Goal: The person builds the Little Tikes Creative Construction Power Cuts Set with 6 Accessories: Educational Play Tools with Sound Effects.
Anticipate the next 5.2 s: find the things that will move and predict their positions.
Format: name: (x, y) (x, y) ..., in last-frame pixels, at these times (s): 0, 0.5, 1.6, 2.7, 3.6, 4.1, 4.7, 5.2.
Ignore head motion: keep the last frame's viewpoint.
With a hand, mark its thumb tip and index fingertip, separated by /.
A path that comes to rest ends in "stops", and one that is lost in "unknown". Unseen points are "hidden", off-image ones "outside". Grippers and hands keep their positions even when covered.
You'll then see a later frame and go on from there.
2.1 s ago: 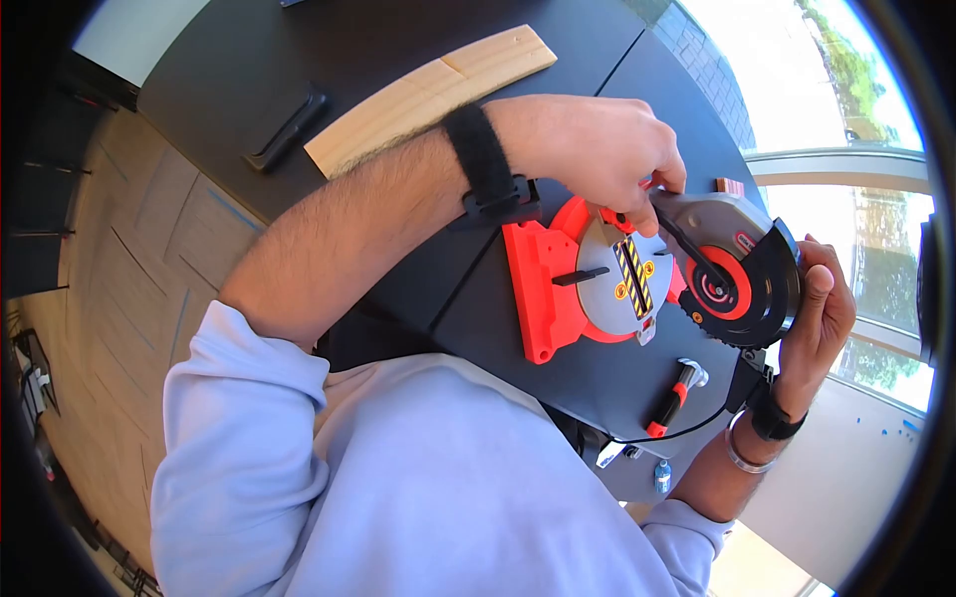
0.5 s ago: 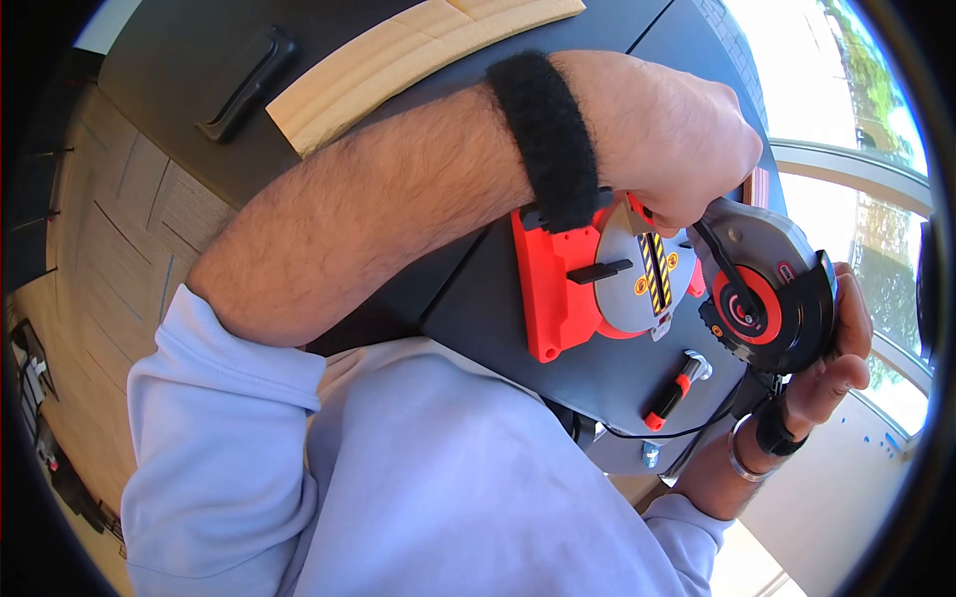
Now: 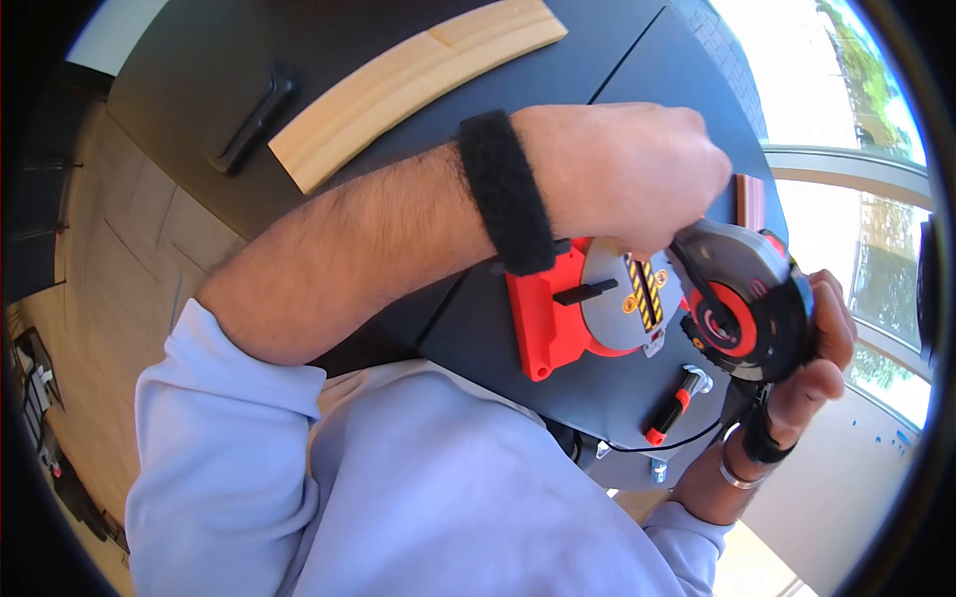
red and gray toy miter saw: (668, 296) (673, 307) (693, 278) (678, 276) (698, 259) stops
light tan toy wood plank: (406, 79) (406, 79) (406, 79) (406, 79) (406, 79) (426, 65) (653, 304) (631, 385)
left hand: (634, 217)/(659, 201) (639, 212)/(663, 202) (544, 277)/(612, 188) (543, 243)/(640, 191) (539, 247)/(597, 146) (368, 166)/(357, 69) (533, 261)/(689, 136) (541, 362)/(673, 341)
right hand: (834, 399)/(800, 315) (844, 389)/(817, 323) (794, 346)/(786, 339) (706, 385)/(716, 376) (724, 403)/(756, 395) (692, 409)/(719, 412) (706, 442)/(732, 444) (662, 464)/(748, 444)

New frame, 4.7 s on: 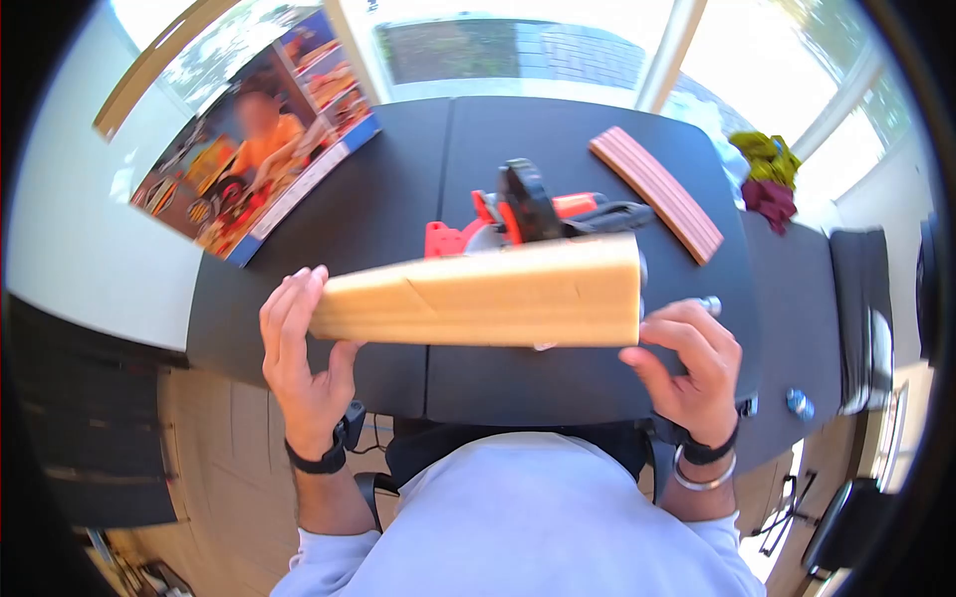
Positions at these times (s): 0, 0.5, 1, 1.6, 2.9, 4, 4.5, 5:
red and gray toy miter saw: (523, 216) (523, 216) (523, 216) (522, 254) (532, 263) (526, 262) (526, 252) (523, 253)
light tan toy wood plank: (471, 298) (544, 354) (521, 284) (502, 283) (501, 285) (505, 284) stops
left hand: (358, 320)/(315, 266) (429, 367)/(443, 308) (428, 311)/(460, 260) (448, 305)/(450, 269) (465, 302)/(457, 274) (456, 310)/(457, 275) (459, 318)/(453, 262) (465, 320)/(459, 263)
right hand: (621, 348)/(642, 330) (621, 394)/(660, 316) (602, 318)/(609, 269) (561, 297)/(596, 223) (566, 304)/(607, 296) (551, 311)/(603, 258) (501, 359)/(567, 344) (515, 345)/(554, 357)

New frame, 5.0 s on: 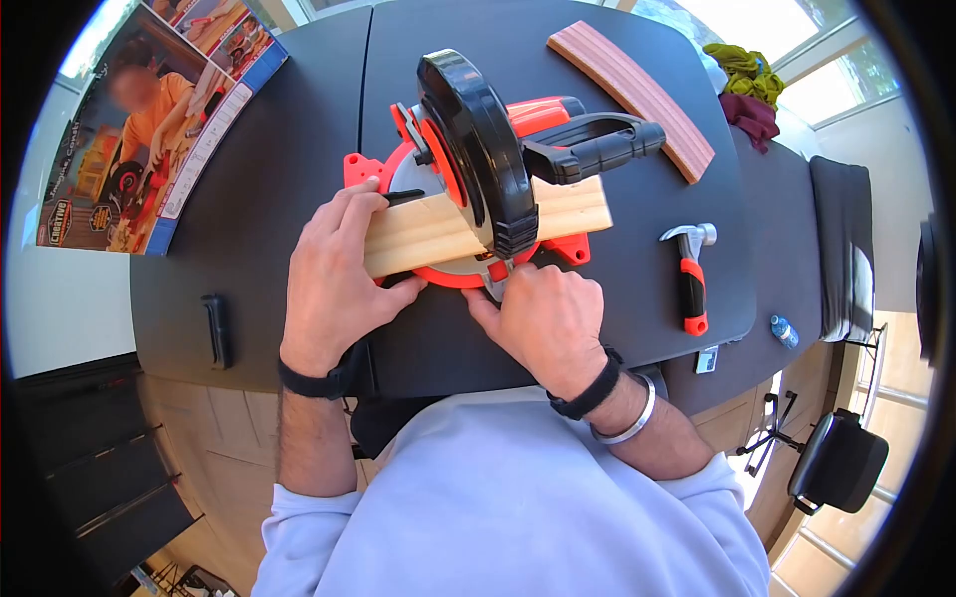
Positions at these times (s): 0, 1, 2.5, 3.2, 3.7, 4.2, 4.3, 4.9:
red and gray toy miter saw: (471, 179) (470, 190) (487, 202) (497, 194) (489, 203) (492, 206) (490, 207) (493, 183)
light tan toy wood plank: (456, 227) (439, 226) (461, 232) (463, 249) (471, 258) (467, 262) (464, 263) (470, 241)
left hand: (406, 274)/(385, 205) (406, 263)/(387, 197) (442, 273)/(434, 220) (430, 279)/(441, 236) (442, 293)/(444, 248) (442, 290)/(443, 246) (440, 292)/(441, 245) (422, 295)/(427, 231)
right hand: (472, 295)/(522, 305) (454, 300)/(501, 317) (599, 212)/(617, 241) (604, 204)/(604, 205) (588, 227)/(575, 218) (585, 244)/(571, 235) (582, 243)/(574, 240) (662, 238)/(696, 206)

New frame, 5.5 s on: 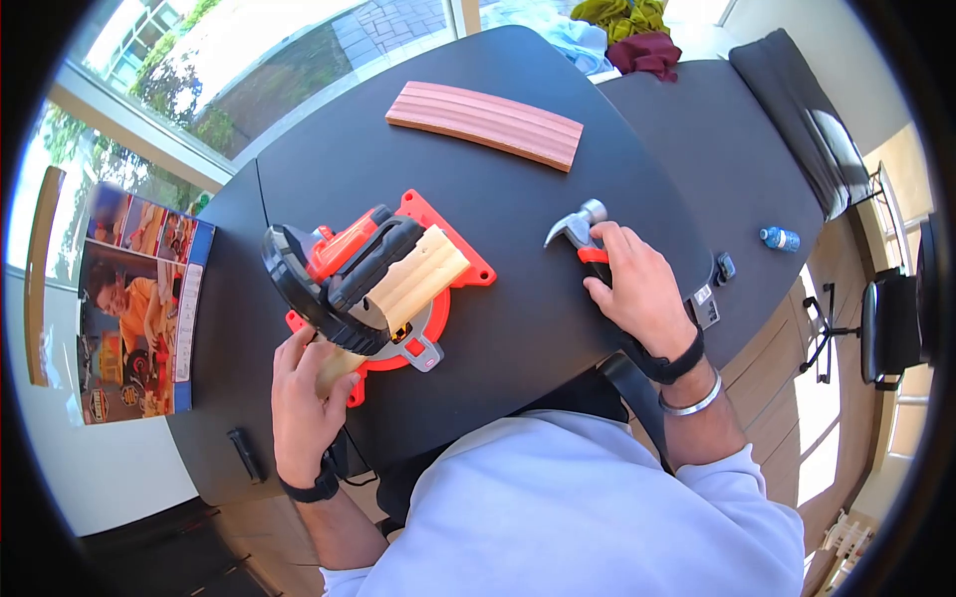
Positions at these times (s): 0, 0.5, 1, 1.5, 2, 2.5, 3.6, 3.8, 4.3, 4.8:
toy claw hammer with red and black handle: (593, 258) (528, 237) (510, 248) (503, 247) (476, 224) (464, 230) (488, 226) (486, 225) (474, 224) (479, 236)
left hand: (345, 378)/(328, 337) (365, 367)/(360, 355) (393, 333)/(371, 299) (404, 325)/(384, 277) (402, 328)/(387, 279) (401, 327)/(385, 280) (406, 330)/(385, 281) (402, 329)/(384, 279) (403, 329)/(389, 275) (398, 332)/(382, 279)
right hand: (587, 273)/(599, 233) (533, 254)/(535, 223) (513, 271)/(505, 234) (521, 268)/(502, 230) (515, 222)/(469, 206) (495, 208)/(475, 217) (501, 225)/(478, 218) (497, 222)/(471, 218) (492, 224)/(463, 215) (497, 233)/(480, 218)

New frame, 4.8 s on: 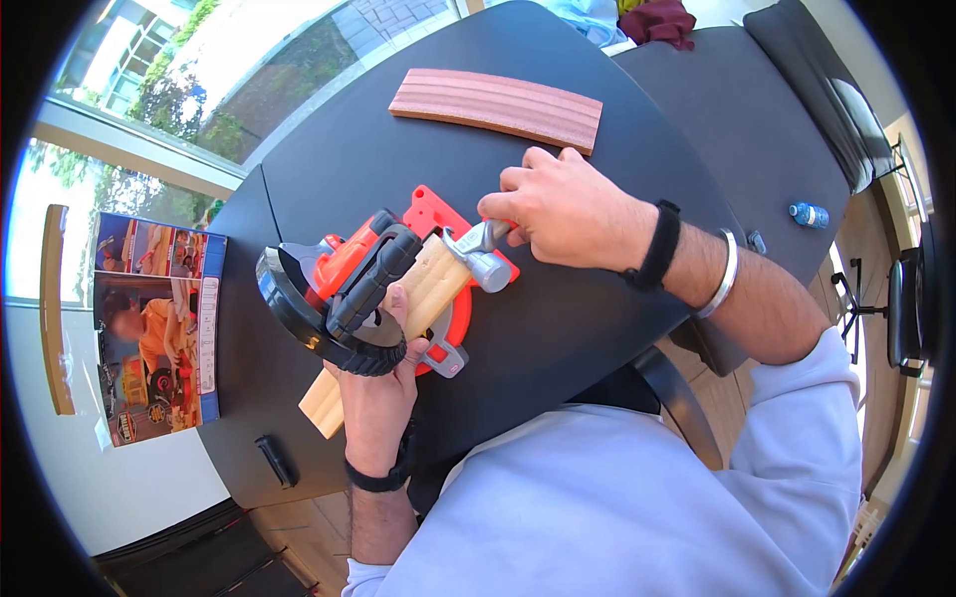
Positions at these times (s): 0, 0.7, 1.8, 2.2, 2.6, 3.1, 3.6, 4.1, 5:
light tan toy wood plank: (397, 319) (398, 321) (401, 323) (382, 334) (363, 353) stops
toy claw hammer with red and black handle: (497, 231) (503, 239) (595, 199) (599, 202) (592, 210) stops
left hand: (417, 338)/(397, 286) (419, 339)/(395, 285) (395, 366)/(364, 335) (376, 379)/(339, 344) (337, 437)/(300, 419) (433, 506)/(409, 490) (503, 467)/(495, 439) (498, 434)/(491, 413) (490, 440)/(484, 420)
right hand: (517, 228)/(497, 213) (517, 258)/(521, 234) (610, 211)/(597, 182) (607, 224)/(605, 188) (590, 237)/(591, 187) (575, 417)/(570, 417) (548, 424)/(546, 411) (532, 406)/(528, 394) (521, 409)/(519, 398)

